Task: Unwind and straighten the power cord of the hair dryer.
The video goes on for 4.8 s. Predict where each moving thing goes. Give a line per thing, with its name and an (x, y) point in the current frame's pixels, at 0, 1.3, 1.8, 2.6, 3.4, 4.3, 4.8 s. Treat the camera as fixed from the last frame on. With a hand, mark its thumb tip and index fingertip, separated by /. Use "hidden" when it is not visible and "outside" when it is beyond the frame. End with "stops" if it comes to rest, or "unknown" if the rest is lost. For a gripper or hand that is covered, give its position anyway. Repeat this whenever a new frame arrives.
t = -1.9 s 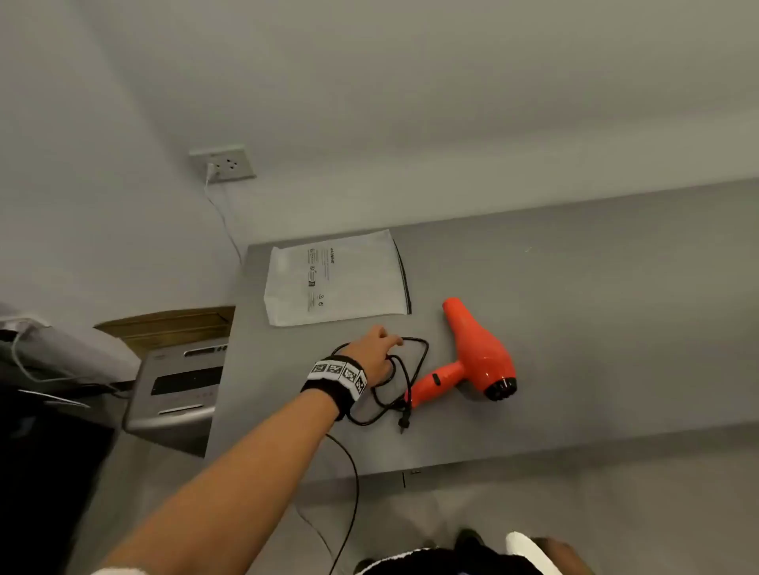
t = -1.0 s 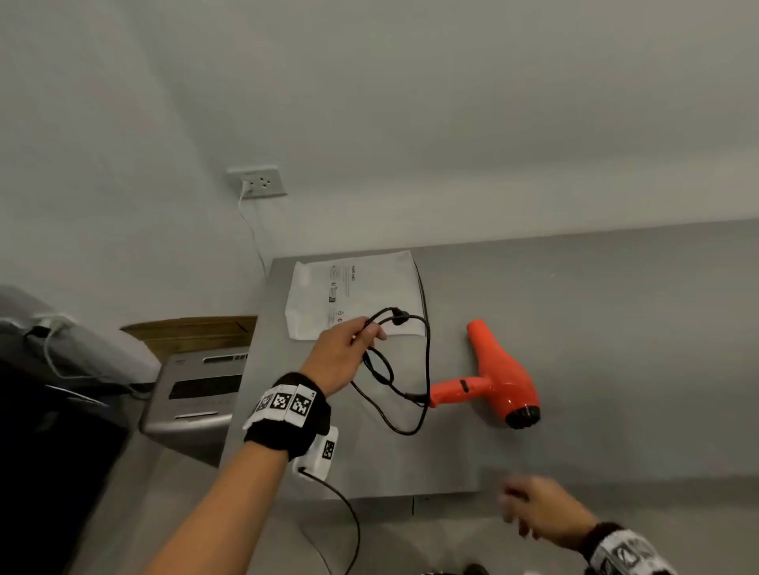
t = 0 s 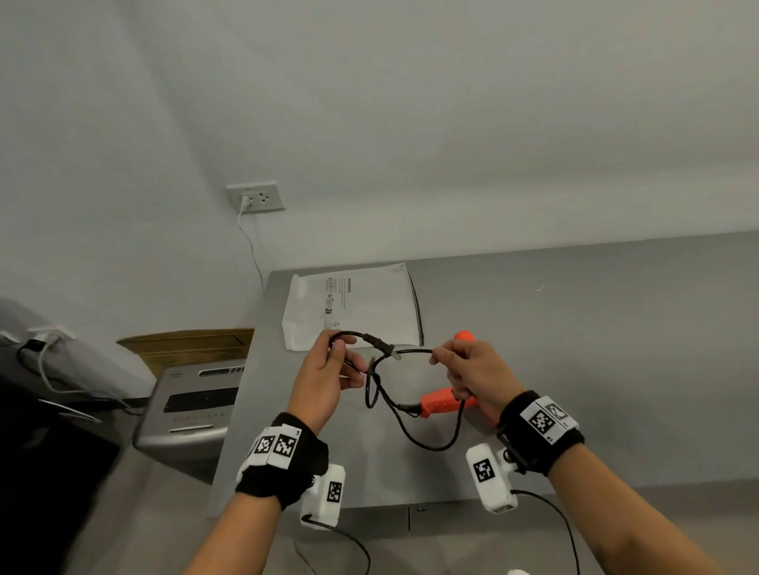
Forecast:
black power cord: (391, 379) (399, 381) (424, 412) (414, 412) (412, 411) (417, 382) (426, 375)
left hand: (338, 342)/(355, 344) (368, 354)/(382, 362) (401, 392)/(368, 345) (412, 400)/(419, 393) (399, 376)/(397, 385) (374, 324)/(385, 335) (402, 394)/(391, 378)
right hand: (438, 350)/(435, 365) (447, 377)/(428, 371) (488, 313)/(473, 314) (440, 393)/(440, 360) (443, 377)/(442, 381) (467, 294)/(457, 316) (503, 313)/(503, 306)

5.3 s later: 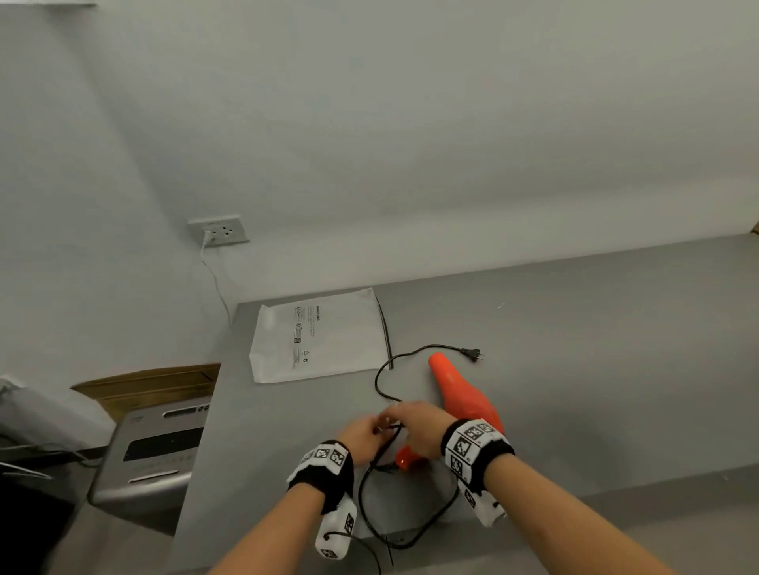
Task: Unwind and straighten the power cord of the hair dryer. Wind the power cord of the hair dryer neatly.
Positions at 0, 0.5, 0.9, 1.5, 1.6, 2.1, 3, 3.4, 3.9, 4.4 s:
orange hair dryer: (465, 401) (407, 432) (372, 451) (363, 445) (367, 445) (371, 451) (367, 455) (370, 455) (363, 453) (369, 449)
black power cord: (387, 439) (433, 338) (456, 316) (370, 405) (361, 384) (386, 371) (360, 381) (390, 364) (383, 364) (362, 357)
left hand: (393, 430)/(392, 434) (356, 352)/(362, 362) (370, 332)/(381, 342) (360, 359)/(374, 326) (366, 361)/(382, 329) (382, 346)/(409, 358) (354, 320)/(376, 316) (392, 332)/(409, 383) (380, 343)/(389, 378) (368, 339)/(383, 349)
right hand: (403, 447)/(383, 423) (507, 309)/(497, 287) (383, 325)/(368, 312) (376, 415)/(394, 422) (385, 391)/(396, 399) (390, 351)/(382, 350) (381, 414)/(390, 420) (412, 347)/(374, 330) (390, 362)/(389, 370) (378, 404)/(392, 416)

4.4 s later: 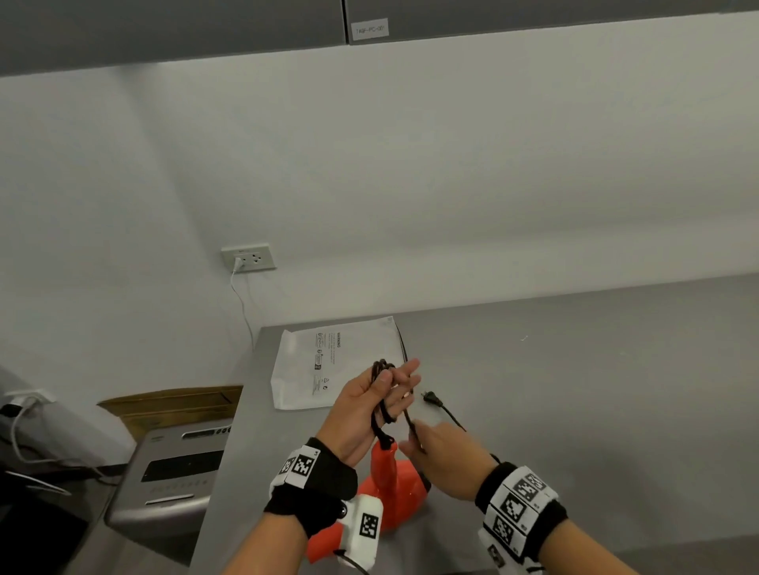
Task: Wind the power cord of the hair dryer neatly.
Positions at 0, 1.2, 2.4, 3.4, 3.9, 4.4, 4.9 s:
orange hair dryer: (393, 490) (384, 489) (385, 490) (377, 482) (388, 482) (387, 484) (368, 455)
black power cord: (385, 391) (404, 394) (406, 400) (395, 392) (399, 390) (400, 395) (372, 386)
left hand: (392, 374)/(407, 384) (381, 372)/(384, 395) (389, 374)/(394, 398) (371, 364)/(377, 385) (379, 367)/(387, 389) (383, 367)/(392, 385) (342, 358)/(356, 370)
right hand: (400, 440)/(414, 454) (455, 428)/(457, 439) (411, 387)/(422, 373) (449, 395)/(448, 403) (398, 409)/(402, 416) (399, 429)/(392, 413) (470, 512)/(463, 499)

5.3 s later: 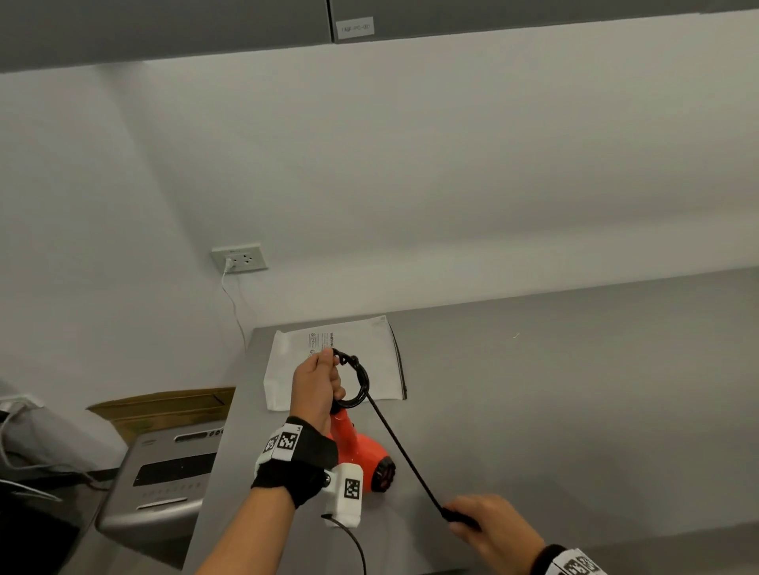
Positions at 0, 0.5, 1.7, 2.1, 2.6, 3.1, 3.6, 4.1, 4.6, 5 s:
orange hair dryer: (359, 452) (350, 455) (377, 472) (371, 472) (367, 468) (372, 468) (378, 468) (383, 471) (378, 476) (377, 477)
black power cord: (353, 381) (346, 384) (387, 390) (382, 388) (393, 375) (396, 371) (390, 388) (395, 395) stops
left hand: (324, 350)/(337, 362) (318, 352)/(329, 367) (384, 373)/(396, 374) (363, 364)/(377, 373) (300, 350)/(307, 339) (388, 382)/(383, 391) (377, 384)/(389, 353) (373, 359)/(369, 329) (390, 381)/(391, 380) (386, 385)/(389, 385)
right hand: (452, 525)/(441, 512) (475, 537)/(494, 541) (396, 385)/(396, 401) (398, 375)/(394, 381) (411, 359)/(406, 367) (410, 354)/(400, 357) (407, 368)/(398, 368) (407, 375)/(405, 382) (414, 377)/(398, 369) (412, 386)/(400, 373)

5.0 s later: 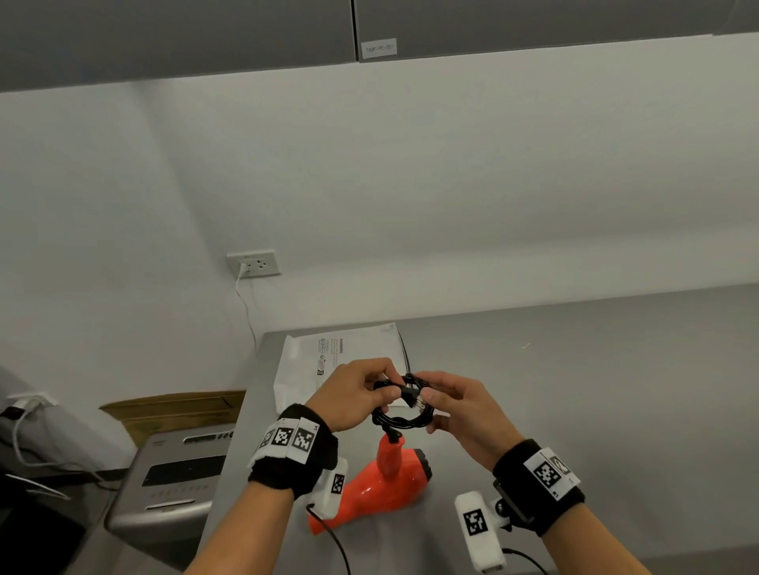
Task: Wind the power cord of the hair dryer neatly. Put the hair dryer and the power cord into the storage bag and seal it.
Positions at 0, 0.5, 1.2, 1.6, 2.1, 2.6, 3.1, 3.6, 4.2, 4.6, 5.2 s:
orange hair dryer: (388, 483) (395, 477) (421, 499) (440, 500) (429, 463) (427, 468) stops
black power cord: (403, 402) (417, 388) (467, 403) (525, 427) (521, 431) (515, 419) stops
translucent white zip storage bag: (333, 359) (333, 359) (333, 359) (333, 359) (333, 359) (333, 359) hidden hidden (373, 436) (358, 444) (402, 379)
left hand: (398, 391)/(401, 392) (401, 385)/(407, 375) (440, 440)/(446, 388) (446, 526)/(427, 453) (431, 476)/(419, 422) unknown
right hand: (424, 393)/(412, 380) (427, 392)/(420, 370) (470, 404)/(463, 409) (525, 431)/(520, 423) (528, 455)/(528, 448) unknown

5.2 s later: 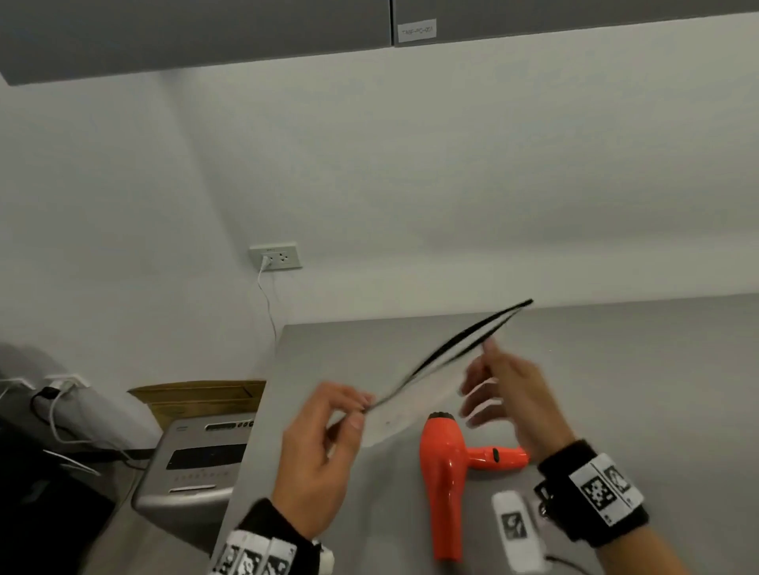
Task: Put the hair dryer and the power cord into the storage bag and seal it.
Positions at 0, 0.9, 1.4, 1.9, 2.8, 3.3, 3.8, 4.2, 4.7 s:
orange hair dryer: (445, 467) (445, 467) (436, 455) (471, 388) (406, 379) (412, 488) (416, 504) (419, 498) (422, 481)
black power cord: (544, 429) (544, 429) (546, 450) (549, 473) (490, 436) (456, 411) (430, 408) (419, 410) (405, 422)
translucent white zip storage bag: (427, 385) (413, 427) (370, 405) (367, 387) (382, 376) (408, 452) (423, 471) (417, 468) (413, 454)
left hand: (354, 413)/(359, 416) (373, 413)/(365, 430) (378, 415)/(371, 429) (405, 394)/(399, 407) (462, 430)/(452, 429) (435, 360)/(444, 348) (365, 362)/(389, 356) (330, 404)/(343, 397) (330, 398)/(342, 391)
right hand: (484, 337)/(473, 372) (486, 443)/(489, 437) (503, 489)/(519, 478) (516, 478)/(536, 465) (459, 438)/(466, 419) (451, 450)/(445, 452) (425, 465)/(434, 467) (437, 414)/(453, 428) (446, 409)/(440, 384)

